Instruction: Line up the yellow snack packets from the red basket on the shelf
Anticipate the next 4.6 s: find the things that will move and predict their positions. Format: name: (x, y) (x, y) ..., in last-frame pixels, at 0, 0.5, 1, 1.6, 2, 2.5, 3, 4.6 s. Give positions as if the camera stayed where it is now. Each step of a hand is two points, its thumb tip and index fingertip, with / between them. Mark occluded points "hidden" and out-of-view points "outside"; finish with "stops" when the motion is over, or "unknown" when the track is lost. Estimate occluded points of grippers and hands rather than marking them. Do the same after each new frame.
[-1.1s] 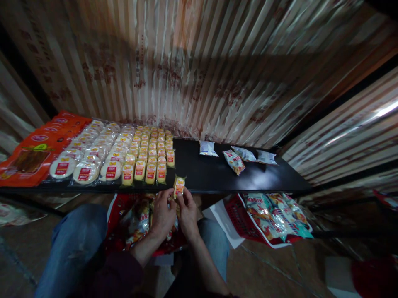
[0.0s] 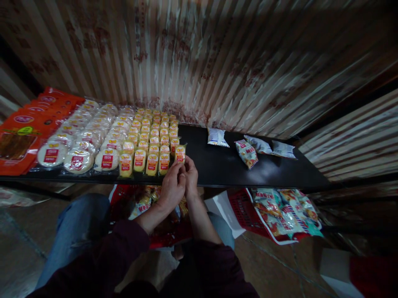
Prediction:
left hand: (181, 175)/(185, 164) (181, 172)/(184, 161) (182, 169)/(182, 160) (183, 170)/(180, 159) (184, 170)/(180, 160) (180, 196)/(181, 182) (144, 214)/(148, 203) (155, 200)/(161, 192)
right hand: (181, 163)/(181, 156) (179, 163)/(178, 157) (182, 162)/(181, 154) (180, 164)/(177, 155) (183, 169)/(181, 158) (182, 194)/(179, 183) (171, 210)/(167, 203) (158, 203)/(160, 194)

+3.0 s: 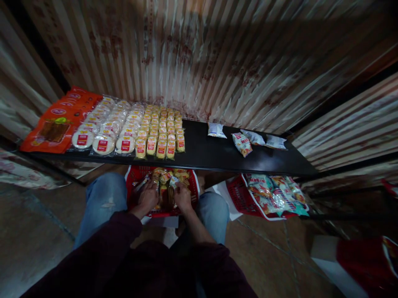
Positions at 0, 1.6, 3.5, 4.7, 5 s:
yellow snack packet with red label: hidden (167, 176) (171, 187) (166, 192) (167, 193)
left hand: (155, 192)/(157, 185) (163, 182)/(168, 176) (170, 189)/(169, 183) (163, 189)/(164, 188) (164, 191)/(166, 188)
right hand: (177, 190)/(174, 184) (166, 184)/(167, 177) (180, 189)/(177, 186) (179, 190)/(175, 187) (178, 190)/(173, 188)

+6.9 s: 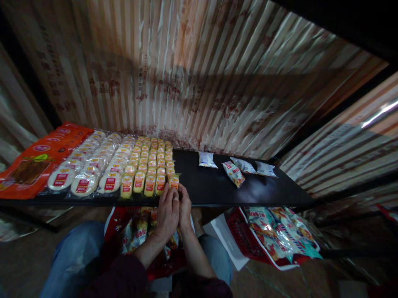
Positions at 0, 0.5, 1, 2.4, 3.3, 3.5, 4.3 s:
left hand: (174, 197)/(175, 188) (175, 199)/(174, 186) (176, 203)/(174, 186) (171, 197)/(178, 186) (171, 196)/(177, 184) (172, 198)/(177, 185) (144, 238)/(156, 227)
right hand: (176, 192)/(175, 184) (176, 191)/(175, 183) (179, 188)/(177, 182) (184, 159)/(178, 156) (179, 146)/(171, 146) (183, 148)/(174, 147) (167, 223)/(162, 225)

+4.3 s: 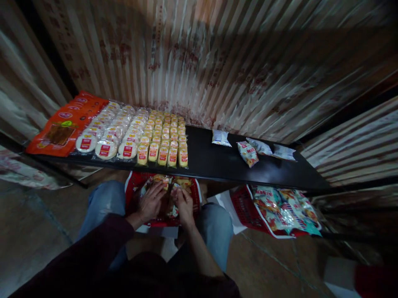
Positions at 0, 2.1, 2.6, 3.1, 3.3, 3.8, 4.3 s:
yellow snack packet with red label: hidden (163, 196) (169, 193) (174, 196) (174, 197) (175, 198) (172, 196)
left hand: (159, 199)/(169, 192) (161, 188)/(161, 189) (164, 193)/(163, 189) (171, 201)/(171, 195) (172, 203)/(171, 195) (173, 202)/(171, 198) (170, 200)/(170, 198)
right hand: (180, 189)/(175, 191) (174, 197)/(171, 193) (177, 194)/(176, 188) unknown

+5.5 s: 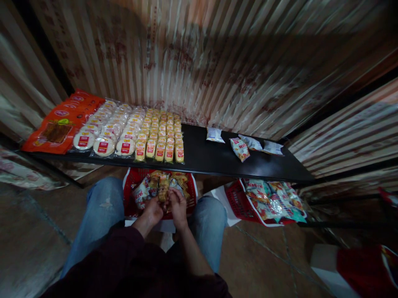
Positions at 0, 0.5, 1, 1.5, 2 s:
yellow snack packet with red label: (164, 191) (167, 185) (170, 188) (171, 187) (174, 185)
right hand: (170, 192)/(168, 189) (168, 192)/(168, 188) (167, 193)/(166, 190) (172, 190)/(174, 186) (174, 189)/(176, 184)

